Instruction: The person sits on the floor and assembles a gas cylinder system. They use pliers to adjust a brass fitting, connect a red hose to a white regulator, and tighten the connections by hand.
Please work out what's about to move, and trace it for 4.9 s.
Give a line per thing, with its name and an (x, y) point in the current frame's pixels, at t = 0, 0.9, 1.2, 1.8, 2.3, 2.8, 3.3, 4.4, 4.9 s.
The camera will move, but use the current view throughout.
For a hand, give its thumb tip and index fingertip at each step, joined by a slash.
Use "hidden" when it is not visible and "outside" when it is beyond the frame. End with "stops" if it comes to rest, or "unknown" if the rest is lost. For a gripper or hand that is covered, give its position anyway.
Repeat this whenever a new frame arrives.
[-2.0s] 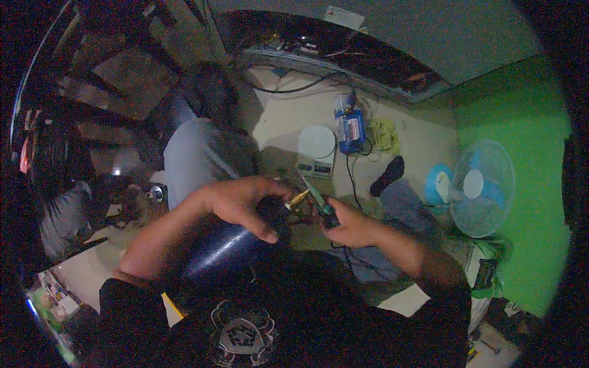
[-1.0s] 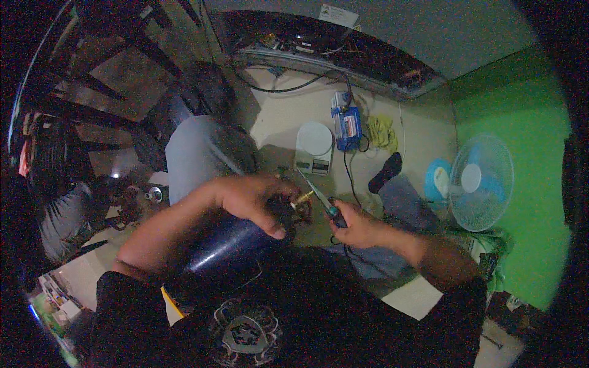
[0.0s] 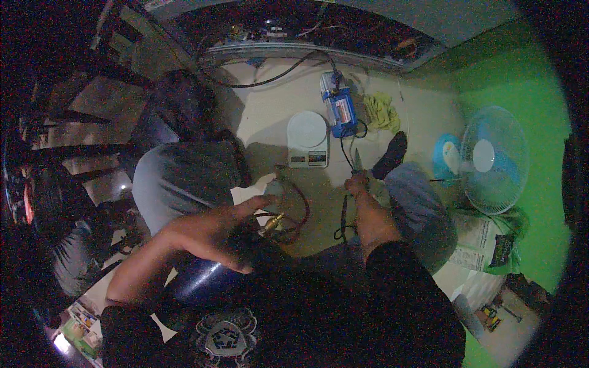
dark blue gas cylinder with brass fitting: (210, 276) (245, 264) stops
white canister with brass valve: (274, 191) (323, 181) (357, 203) (353, 193) (336, 208) (328, 193) (299, 191) (291, 203) (292, 204)
red hose: (306, 211) (337, 238) (352, 246) (340, 250) (334, 251) (339, 241) (331, 230) (327, 232) (327, 233)
left hand: (248, 273)/(272, 216) (301, 228)/(298, 217) (299, 224)/(295, 213) (296, 232)/(289, 223) (318, 189)/(315, 147) (320, 187)/(320, 146) (313, 194)/(298, 174) (308, 197)/(301, 188) (304, 189)/(299, 190)
right hand: (352, 178)/(357, 170) (334, 163)/(332, 162) (362, 168)/(360, 172) (345, 166)/(345, 169) (349, 163)/(346, 177) (333, 153)/(331, 155) (315, 168)/(317, 173) (317, 182)/(310, 173) (317, 180)/(312, 172)

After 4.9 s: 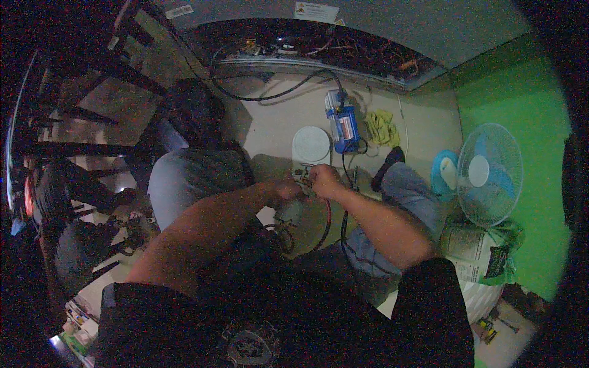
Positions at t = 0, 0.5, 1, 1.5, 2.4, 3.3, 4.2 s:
white canister with brass valve: (291, 204) (290, 205) (290, 204) (290, 204) (290, 203) (295, 198) (296, 191)
left hand: (303, 195)/(298, 196) (304, 195)/(297, 191) (305, 197)/(295, 188) (305, 198)/(293, 185) (306, 198)/(287, 179) (307, 190)/(291, 166) (311, 189)/(311, 167)
right hand: (314, 185)/(309, 178) (310, 182)/(308, 179) (311, 180)/(308, 176) (307, 180)/(306, 180) (313, 180)/(310, 179) (312, 165)/(313, 173) (315, 159)/(318, 162)

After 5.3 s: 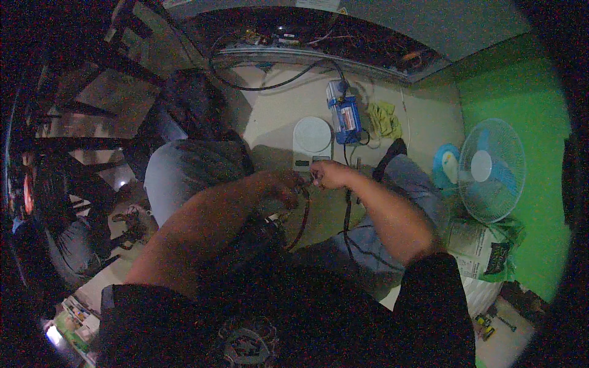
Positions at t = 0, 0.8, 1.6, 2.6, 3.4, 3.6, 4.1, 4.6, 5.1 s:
right hand: (313, 186)/(312, 177) (311, 181)/(312, 171) (307, 173)/(312, 167) (311, 178)/(315, 174) (302, 175)/(306, 169) (308, 177)/(317, 178) (309, 177)/(315, 176) (305, 175)/(316, 178) (305, 174)/(314, 176)

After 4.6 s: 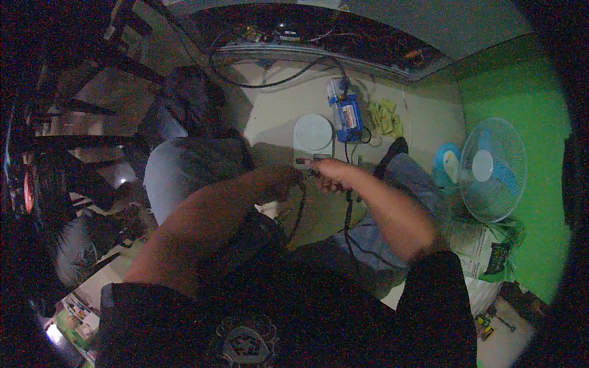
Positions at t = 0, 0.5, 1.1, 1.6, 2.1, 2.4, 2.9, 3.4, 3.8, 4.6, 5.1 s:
dark blue gas cylinder with brass fitting: (251, 244) (251, 244) (251, 244) (251, 244) (223, 253) (223, 250) (230, 251) (233, 250) (233, 248) (228, 245) (226, 249)
white canister with brass valve: (280, 201) (280, 200) (284, 198) (315, 177) (308, 169) (303, 181) (306, 138) (299, 154) (302, 155) stops
red hose: (297, 224) (297, 224) (299, 225) (326, 227) (310, 212) (311, 199) (316, 201) (321, 189) (325, 188) (325, 182) (324, 183)
left hand: (283, 197)/(298, 184) (281, 197)/(296, 182) (284, 193)/(300, 184) (304, 171)/(305, 147) (270, 246)/(285, 231) (267, 235)/(288, 223) (273, 234)/(293, 221) (273, 237)/(293, 225) (276, 231)/(296, 219) (271, 233)/(291, 221) (271, 234)/(291, 225)
right hand: (304, 174)/(315, 177) (304, 173)/(313, 176) (309, 165)/(306, 161) (337, 163)/(324, 164) (313, 161)/(307, 156) (302, 168)/(295, 162) (317, 132)/(311, 122) (296, 143)/(301, 132) (300, 142)/(299, 138) stops

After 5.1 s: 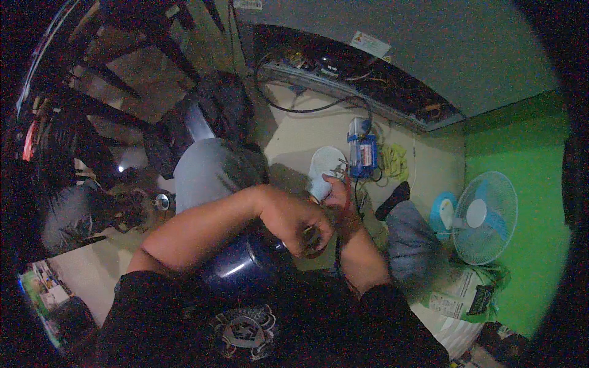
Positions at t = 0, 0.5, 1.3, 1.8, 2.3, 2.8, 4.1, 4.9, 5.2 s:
dark blue gas cylinder with brass fitting: (244, 266) (242, 266) (247, 266) (255, 281) (234, 306) (245, 318) (237, 305) (217, 326) (224, 305)
white canister with brass valve: (321, 187) (319, 186) (312, 193) (313, 199) (396, 156) (324, 190) (387, 184) (393, 183) (380, 193)
red hose: (342, 217) (342, 217) (326, 225) (321, 239) (337, 251) (334, 296) (321, 239) (279, 182) (292, 223)
left hand: (296, 259)/(315, 252) (295, 258)/(314, 251) (299, 246)/(313, 240) (293, 261)/(305, 249) (263, 281)/(283, 259) (318, 219)/(311, 171) (271, 271)/(277, 260) (221, 342)/(270, 326) (286, 242)/(280, 209)
right hand: (321, 176)/(317, 172) (319, 178)/(316, 170) (312, 184)/(308, 182) (311, 196)/(311, 185) (393, 170)/(408, 133) (364, 203)/(364, 163) (393, 173)/(391, 165) (399, 197)/(399, 170) (396, 209)/(388, 168)

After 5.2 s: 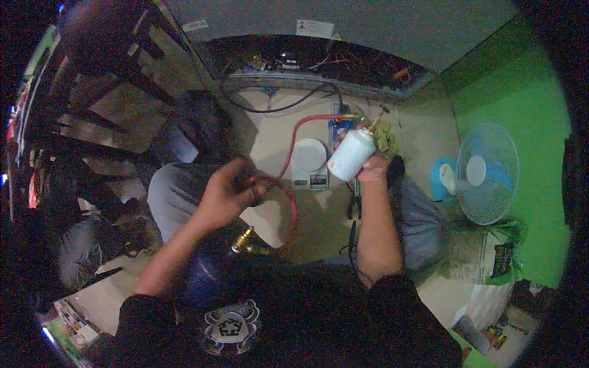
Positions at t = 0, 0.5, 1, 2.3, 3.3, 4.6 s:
white canister with brass valve: (352, 155) (299, 167) (361, 117) (301, 147) (314, 149) (453, 171)
red hose: (267, 179) (246, 193) (251, 176) (220, 153) (223, 145) (216, 110)
left hand: (262, 194)/(257, 170) (261, 157)/(254, 157) (257, 168)/(257, 162) (228, 145)/(227, 127) (234, 134)/(232, 132) (185, 131)/(206, 171)
right hand: (370, 166)/(356, 131) (311, 162)/(300, 146) (367, 118)/(380, 96) (309, 142)/(306, 140) (322, 125)/(315, 129) (464, 169)/(458, 158)

